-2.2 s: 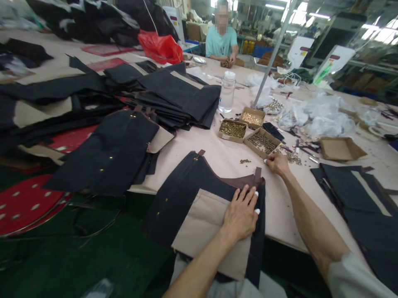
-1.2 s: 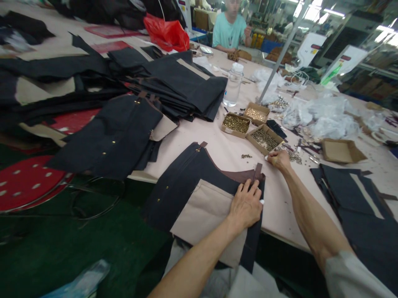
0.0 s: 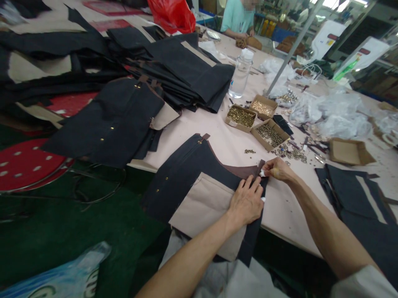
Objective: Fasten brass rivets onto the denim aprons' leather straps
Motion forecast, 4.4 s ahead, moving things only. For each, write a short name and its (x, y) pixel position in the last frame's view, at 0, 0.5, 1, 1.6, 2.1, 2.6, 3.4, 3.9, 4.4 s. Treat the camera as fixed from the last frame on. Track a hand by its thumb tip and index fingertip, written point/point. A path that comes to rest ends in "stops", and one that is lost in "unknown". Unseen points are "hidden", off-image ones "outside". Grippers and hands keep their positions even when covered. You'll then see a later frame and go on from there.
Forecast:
dark denim apron with beige pocket and brown leather straps: (204, 197) (204, 197) (204, 197) (204, 197) (204, 197) (204, 197) (204, 197) (204, 197) (210, 207)
small brass rivet cap: hidden hidden hidden hidden (266, 154) (258, 173) (258, 173) hidden hidden
left hand: (263, 200)/(262, 190) (263, 199)/(261, 190) (261, 198)/(259, 186) (260, 199)/(259, 187) (260, 200)/(259, 189) (261, 200)/(259, 189) (261, 199)/(259, 187) (264, 199)/(261, 182) (277, 197)/(270, 186)
right hand: (266, 174)/(265, 174) (265, 174)/(265, 174) (262, 170)/(266, 169) (268, 153)/(268, 153) (268, 155)/(268, 157) (263, 176)/(261, 176) (260, 172)/(262, 172) (273, 177)/(274, 182) (275, 200)/(271, 199)

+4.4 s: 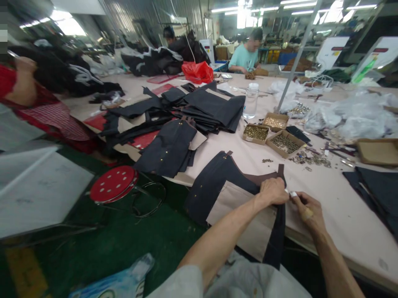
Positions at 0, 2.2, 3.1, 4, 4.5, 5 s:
dark denim apron with beige pocket and brown leather straps: (236, 203) (252, 176) (257, 168) (255, 178) (254, 178) (256, 175)
right hand: (293, 195)/(292, 197) (277, 191)/(293, 161) (265, 199)/(262, 180) (278, 203)/(275, 202) (279, 201)/(279, 203) (277, 199)/(279, 201)

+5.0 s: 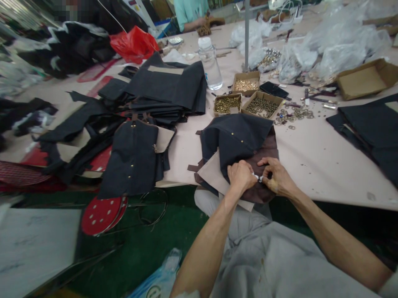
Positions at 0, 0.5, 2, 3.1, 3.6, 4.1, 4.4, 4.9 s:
dark denim apron with beige pocket and brown leather straps: (238, 157) (228, 164) (228, 167) (224, 168) (223, 168) (224, 170) (228, 168) (228, 168)
small metal buckle: hidden hidden hidden hidden hidden hidden (265, 154) (245, 180)
left hand: (250, 179)/(250, 176) (247, 179)/(247, 177) (248, 185)/(249, 181) (243, 183)/(245, 177) (241, 182)/(243, 177) (242, 182)/(244, 177) (242, 178)/(243, 174) (242, 182)/(245, 181)
right hand: (263, 180)/(264, 182) (263, 145)/(258, 139) (263, 181)/(259, 182) (257, 174)/(257, 170) (290, 132)/(290, 131) (290, 133)/(289, 132) (267, 157)/(269, 153) (247, 185)/(250, 181)

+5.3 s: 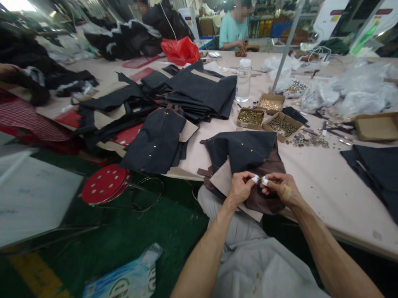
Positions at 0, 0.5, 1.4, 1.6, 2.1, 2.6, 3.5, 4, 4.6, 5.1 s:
small metal buckle: (260, 180) (261, 182) (258, 185) (259, 183) (262, 181) (270, 182) (271, 188) stops
left hand: (257, 180)/(258, 179) (259, 181)/(259, 177) (248, 181)/(251, 180) (251, 179)/(256, 177) (255, 178)/(255, 181) (262, 183)/(263, 187) (266, 188)/(267, 187) (270, 191)/(268, 189) (265, 189)/(265, 188) (266, 191)/(269, 189)
right hand: (264, 182)/(263, 180) (266, 184)/(266, 181) (264, 188)/(258, 186) (264, 188)/(262, 186) (267, 185)/(263, 182) (274, 181)/(271, 178) (276, 189)/(272, 188) (276, 189)/(272, 188) (279, 191)/(274, 190) (279, 191)/(275, 191)

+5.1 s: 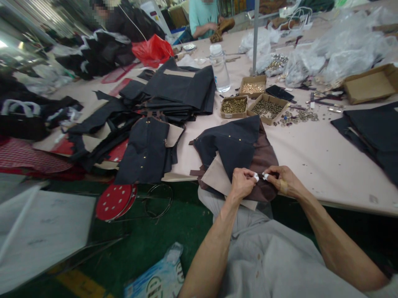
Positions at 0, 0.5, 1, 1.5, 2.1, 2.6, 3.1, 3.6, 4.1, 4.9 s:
small metal buckle: (261, 176) (261, 177) (261, 177) (258, 178) (256, 178) (254, 178) (249, 174) (248, 176) (247, 179) (250, 175)
left hand: (255, 180)/(258, 178) (256, 178)/(255, 176) (255, 177)/(254, 177) (256, 178)/(255, 177) (253, 181)/(255, 178) (253, 178)/(252, 174) (247, 173)/(244, 172) (243, 177)/(242, 169) (243, 182)/(245, 173) (241, 172)/(240, 170)
right hand: (267, 178)/(264, 178) (267, 178)/(264, 179) (267, 179)/(264, 180) (263, 179)/(261, 180) (260, 179)/(261, 181) (257, 177)/(256, 174) (252, 178)/(249, 173) (254, 179)/(250, 177) (254, 178)/(251, 177) (252, 174)/(254, 176)

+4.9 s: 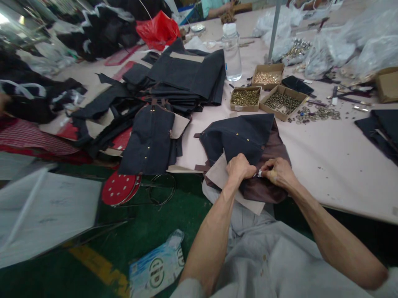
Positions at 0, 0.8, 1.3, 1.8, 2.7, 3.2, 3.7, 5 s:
dark denim apron with beige pocket and brown leather straps: (246, 156) (237, 158) (236, 159) (241, 161) (240, 160) (239, 158) (238, 163) (230, 216)
small brass rivet: hidden hidden hidden (285, 125) (254, 173) (253, 173) hidden hidden
left hand: (250, 169)/(249, 167) (244, 170)/(245, 166) (243, 170)/(244, 167) (247, 175)/(248, 170) (247, 176)/(248, 172) (245, 174)/(246, 171) (241, 180)/(233, 172) (209, 189)/(200, 170)
right hand: (262, 173)/(263, 175) (298, 124)/(295, 123) (289, 122)/(288, 124) (286, 132)/(287, 134) (259, 174)/(257, 175) (257, 174)/(257, 172) (259, 170)/(261, 168) (265, 253)/(260, 251)

